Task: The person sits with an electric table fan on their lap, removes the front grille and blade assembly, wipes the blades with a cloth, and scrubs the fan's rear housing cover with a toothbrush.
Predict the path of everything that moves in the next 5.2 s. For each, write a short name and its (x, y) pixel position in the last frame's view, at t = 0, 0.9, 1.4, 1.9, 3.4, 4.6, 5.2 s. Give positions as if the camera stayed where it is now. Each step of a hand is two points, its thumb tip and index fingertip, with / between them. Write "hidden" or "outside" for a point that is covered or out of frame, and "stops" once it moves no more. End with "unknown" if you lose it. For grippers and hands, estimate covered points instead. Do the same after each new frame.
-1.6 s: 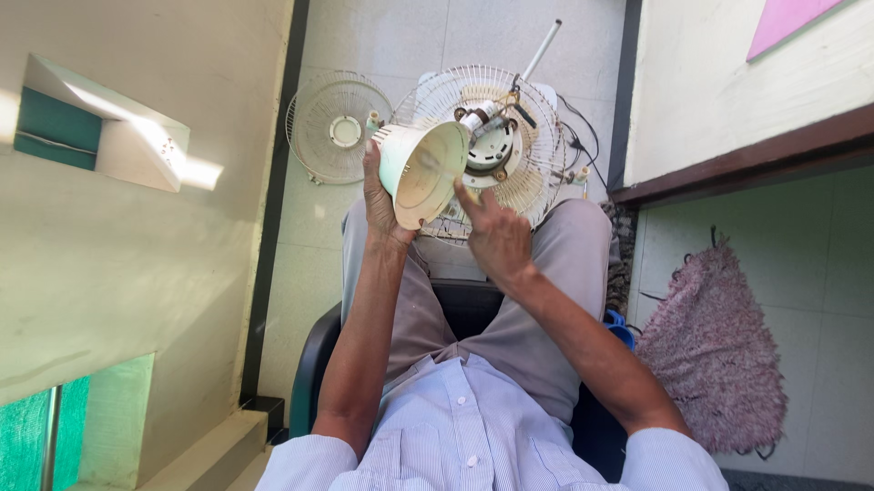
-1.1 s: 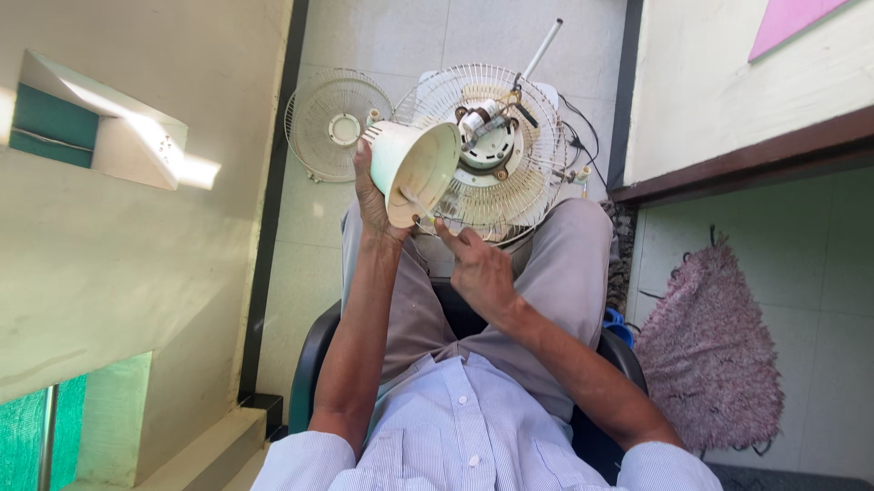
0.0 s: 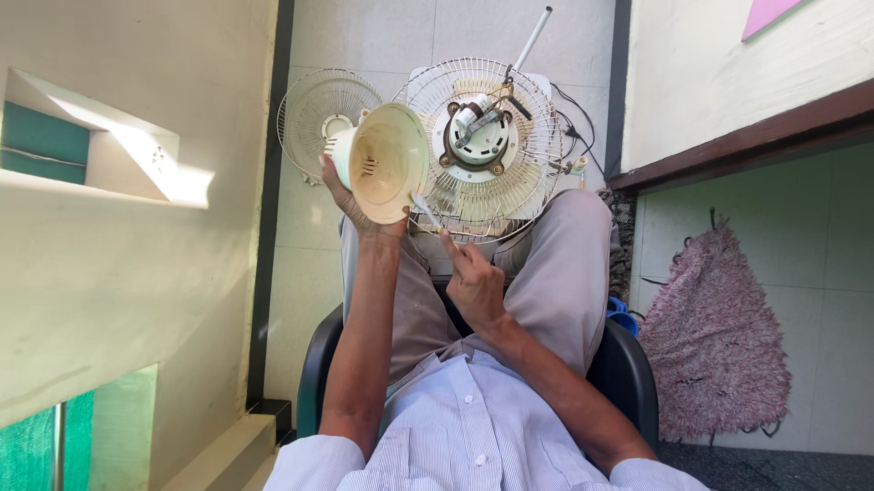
white plastic fan motor cover: (381, 161) (407, 183) (404, 189) (405, 196) (414, 206) (420, 201) (418, 195)
yellow and white toothbrush: (433, 221) (445, 174) (443, 165) (425, 170) (421, 199) (446, 191) (444, 189)
left hand: (325, 161)/(366, 127) (351, 175)/(388, 153) (349, 183)/(386, 163) (357, 184)/(390, 167) (379, 202)/(417, 194) (369, 172)/(412, 165) (368, 164)/(395, 159)
right hand: (467, 251)/(447, 218) (472, 218)/(458, 183) (475, 212)/(455, 180) (466, 203)/(441, 175) (462, 222)/(440, 200) (452, 203)/(431, 188) (465, 226)/(442, 194)

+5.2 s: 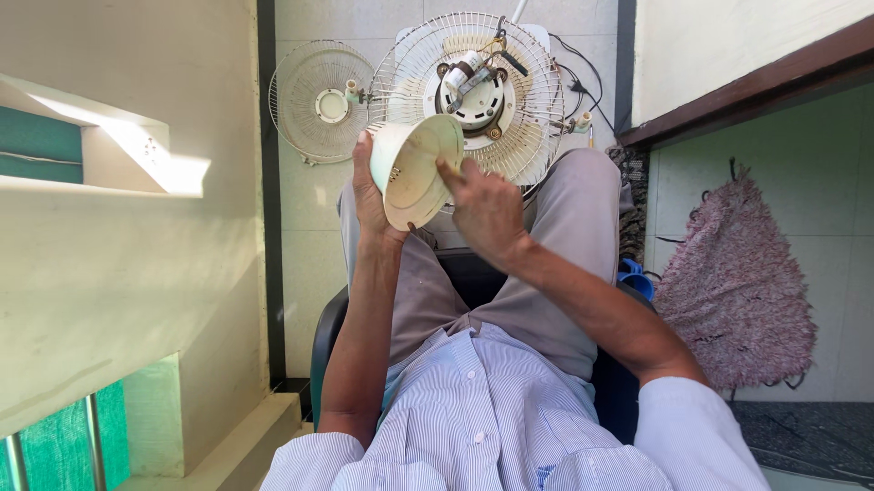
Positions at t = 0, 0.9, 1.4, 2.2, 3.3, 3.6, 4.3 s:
white plastic fan motor cover: (414, 168) (405, 151) (391, 145) (395, 147) (395, 154) (389, 147) (402, 152)
yellow and white toothbrush: (440, 160) (439, 145) (414, 184) (416, 154) (418, 159) stops
left hand: (359, 138)/(386, 131) (347, 124)/(383, 107) (335, 160)/(363, 133) (330, 148)/(375, 121) (335, 133)/(371, 122) (326, 130)/(366, 114) (341, 128)/(379, 113)
right hand: (464, 196)/(438, 165) (470, 177)/(441, 149) (447, 207)/(419, 184) (443, 200)/(424, 160) (443, 186)/(421, 156) (442, 200)/(420, 165) (443, 199)/(424, 165)

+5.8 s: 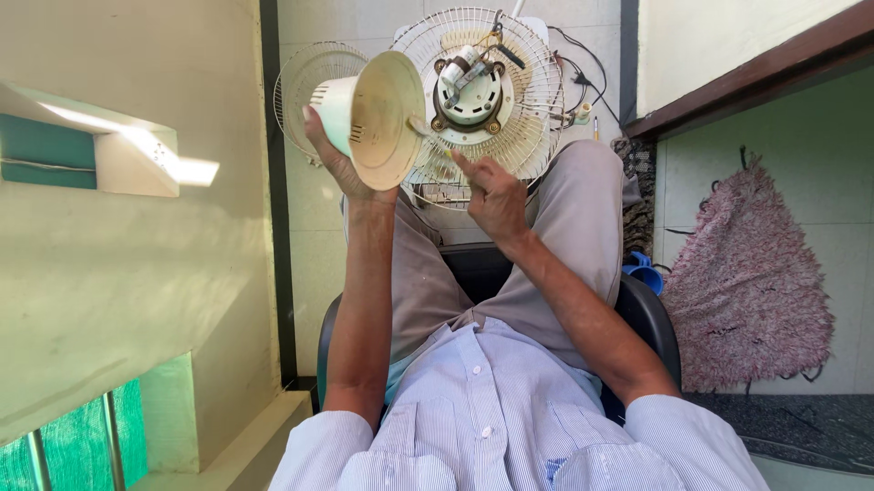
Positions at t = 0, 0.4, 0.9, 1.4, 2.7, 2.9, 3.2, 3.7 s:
white plastic fan motor cover: (373, 119) (373, 112) (403, 116) (390, 116) (327, 121) (355, 117) (376, 109) (405, 86)
yellow and white toothbrush: (437, 143) (447, 161) (441, 119) (435, 134) (642, 288) (636, 285) (660, 275) (708, 254)
left hand: (304, 117)/(347, 85) (328, 132)/(341, 94) (402, 154)/(344, 107) (396, 159)/(331, 113) (317, 132)/(344, 106) (339, 125)/(360, 91) (332, 130)/(365, 86) (424, 114)/(356, 86)
right hand: (472, 183)/(450, 161) (464, 200)/(453, 174) (463, 190)/(443, 143) (462, 201)/(439, 156) (638, 278)/(644, 287) (629, 277)/(640, 287) (626, 268)/(635, 281) (709, 255)/(709, 250)

